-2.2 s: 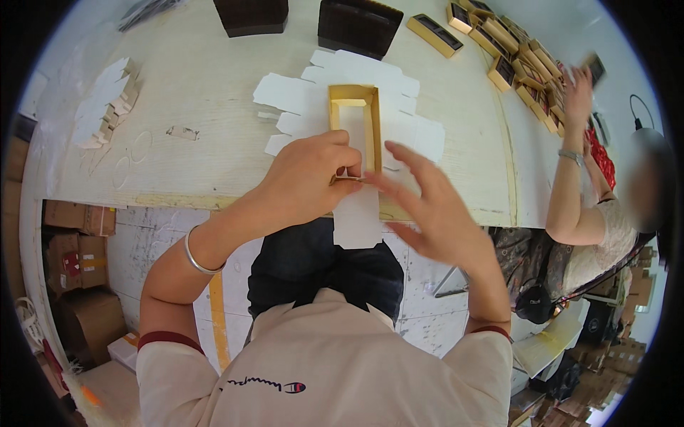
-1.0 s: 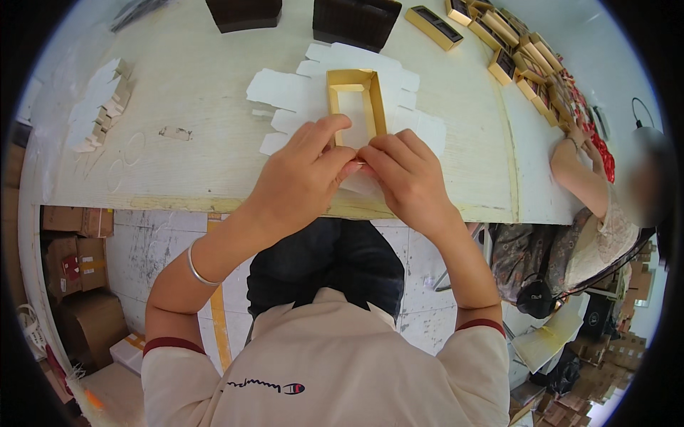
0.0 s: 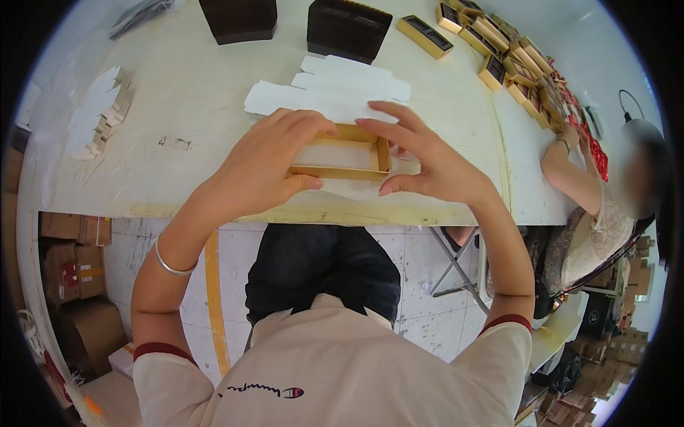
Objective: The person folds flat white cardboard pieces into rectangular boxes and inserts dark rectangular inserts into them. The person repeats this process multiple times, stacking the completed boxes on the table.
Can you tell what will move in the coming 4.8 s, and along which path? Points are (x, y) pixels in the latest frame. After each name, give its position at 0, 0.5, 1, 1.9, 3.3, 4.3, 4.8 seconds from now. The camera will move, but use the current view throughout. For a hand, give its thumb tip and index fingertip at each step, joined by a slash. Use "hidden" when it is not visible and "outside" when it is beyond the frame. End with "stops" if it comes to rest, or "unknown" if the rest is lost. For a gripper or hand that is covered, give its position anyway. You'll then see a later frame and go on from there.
gold and white cardboard box: (338, 153) (333, 152) (338, 155) (358, 181) (327, 157) hidden hidden
dark plastic tray insert: (351, 13) (351, 13) outside (366, 160) (329, 151) hidden hidden
gold and white cardboard box: (337, 105) (337, 105) (337, 105) (337, 105) (337, 105) (337, 105) (338, 127)
left hand: (311, 179)/(327, 134) (305, 184)/(311, 129) (313, 185)/(321, 120) (320, 186)/(342, 129) (330, 172)/(356, 138) unknown
right hand: (379, 183)/(361, 125) (390, 112)/(385, 72) (383, 15)/(390, 13) (421, 187)/(405, 148) (323, 208)/(349, 173) (343, 213)/(357, 169) (365, 213)/(361, 174)

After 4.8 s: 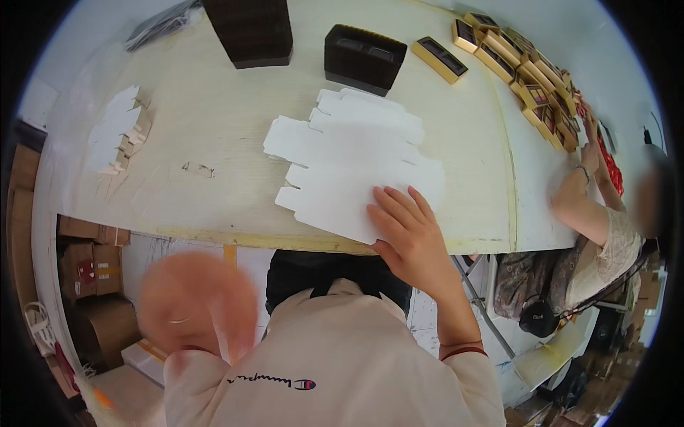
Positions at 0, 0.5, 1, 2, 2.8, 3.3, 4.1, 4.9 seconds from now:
gold and white cardboard box: (353, 162) (357, 170) (383, 141) (358, 160) (356, 170) (353, 168) (357, 156) (365, 193)
left hand: (198, 310)/(217, 293) (332, 225)/(329, 216) (331, 176)/(342, 166) (335, 179)/(329, 176) (330, 127)/(337, 113) (342, 209)/(339, 192) (338, 162)/(331, 146) (342, 238)/(354, 223)
right hand: (376, 243)/(373, 209) (383, 240)/(386, 214) (417, 207)/(435, 179) (383, 179)/(379, 178) (412, 223)/(407, 209) (377, 196)/(373, 183) (384, 178)/(368, 168) (375, 237)/(379, 229)

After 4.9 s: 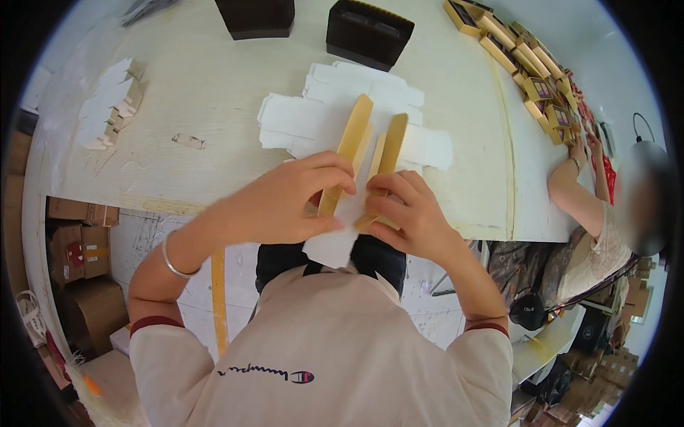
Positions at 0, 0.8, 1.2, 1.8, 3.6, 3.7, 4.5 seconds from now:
gold and white cardboard box: (363, 169) (356, 159) (361, 156) (365, 165) (346, 169) (345, 169) (351, 164)
left hand: (338, 214)/(352, 198) (349, 214)/(349, 205) (357, 202)/(362, 177) (346, 216)/(346, 210) (336, 226)/(339, 214) (338, 225)/(341, 214) (358, 220)/(360, 188)
right hand: (372, 216)/(377, 207) (381, 248)/(362, 217) (367, 203)/(375, 182) (373, 233)/(371, 222) (365, 218)/(372, 206) (366, 217)/(373, 207) (368, 212)/(381, 188)

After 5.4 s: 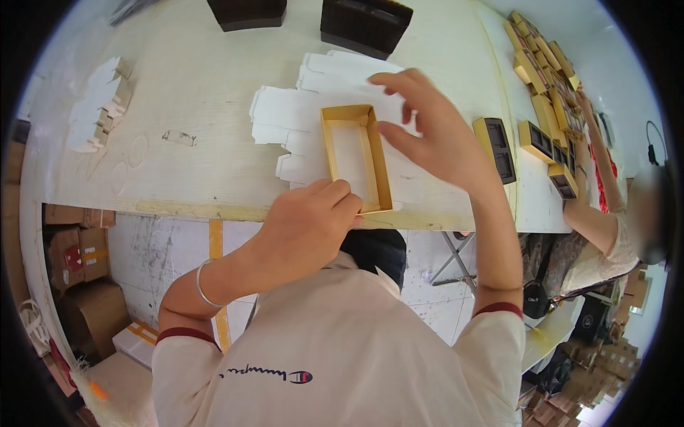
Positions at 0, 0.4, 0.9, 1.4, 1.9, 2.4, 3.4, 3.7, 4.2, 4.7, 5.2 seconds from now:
gold and white cardboard box: (355, 160) (364, 162) (350, 139) (349, 137) (341, 141) (349, 143) (356, 150) (354, 143) (352, 144) (353, 147) (346, 157)
dark plastic tray insert: (368, 10) (368, 10) (368, 10) outside (402, 146) (350, 132) (358, 143) (354, 139) (352, 140) (354, 143) (348, 150)
left hand: (353, 218)/(349, 213) (360, 223)/(352, 215) (325, 178)/(333, 135) (315, 169)/(322, 106) (316, 172)/(327, 105) (324, 168)/(342, 100) (343, 180)/(353, 97) (361, 190)/(370, 104) (345, 196)/(371, 106) (343, 191)/(372, 115) (341, 189)/(372, 116)
right hand: (383, 127)/(371, 99) (364, 124)/(357, 115) (396, 64)/(406, 49) (394, 19)/(404, 17) (418, 119)/(417, 122) (376, 111)/(385, 110) (394, 185)/(382, 143) (393, 176)/(373, 148) (401, 182)/(377, 149) (380, 200)/(381, 162) (388, 181)/(388, 164)

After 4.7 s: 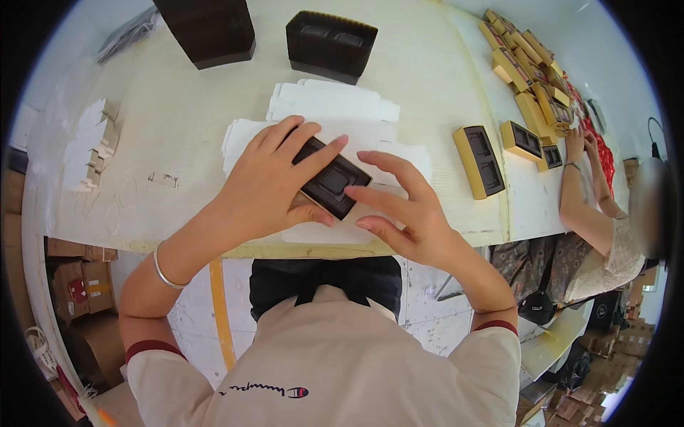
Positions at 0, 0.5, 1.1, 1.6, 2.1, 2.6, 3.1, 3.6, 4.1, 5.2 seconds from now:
gold and white cardboard box: (325, 178) (318, 188) (321, 177) (319, 178) (302, 164) (306, 165) (306, 165) (310, 166) (437, 99) (449, 83)
dark plastic tray insert: (326, 174) (319, 182) (321, 173) (319, 174) (302, 160) (306, 161) (306, 162) (311, 163) (440, 90) (455, 80)
gold and white cardboard box: (337, 144) (337, 144) (337, 144) (337, 144) (337, 144) (337, 144) (337, 144) (337, 144) (337, 144) (328, 161)
left hand: (322, 222)/(343, 143) (320, 220)/(342, 144) (312, 208)/(327, 146) (309, 208)/(335, 170) (338, 196)/(354, 156) (329, 195)/(342, 162) (313, 185)/(310, 181) (315, 193)/(315, 184) (268, 203)/(269, 172) (314, 183)/(309, 176)
right hand: (356, 230)/(353, 191) (362, 209)/(360, 192) (365, 204)/(358, 183) (366, 218)/(361, 164) (364, 212)/(354, 188) (358, 206)/(350, 188) (356, 200)/(346, 184) (351, 214)/(350, 176) (467, 127)/(468, 97) (363, 194)/(358, 178)

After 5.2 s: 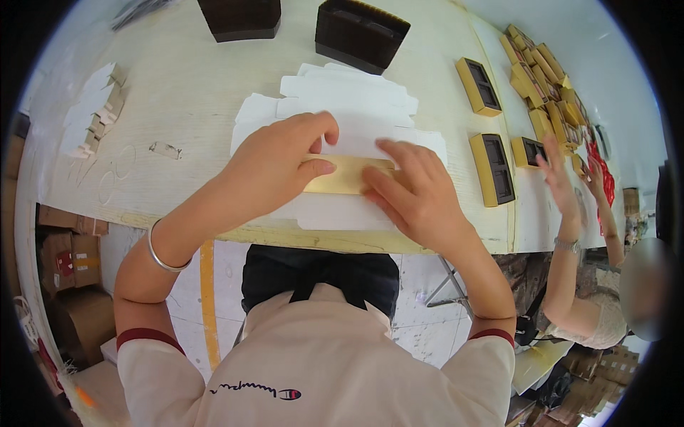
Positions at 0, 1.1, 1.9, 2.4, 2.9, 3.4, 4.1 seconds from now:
gold and white cardboard box: (344, 149) (375, 116) (335, 151) (339, 142) (335, 143) (346, 150) (350, 153)
left hand: (328, 170)/(324, 163) (301, 100)/(304, 71) (322, 214)/(323, 188) (316, 187)/(321, 175) (300, 124)/(296, 108) (315, 210)/(330, 189) (339, 207)/(334, 198)
right hand: (378, 187)/(376, 169) (332, 242)/(334, 180) (351, 170)/(359, 162) (370, 187)/(365, 176) (367, 171)/(357, 160) (352, 219)/(358, 206) (372, 241)/(358, 202)

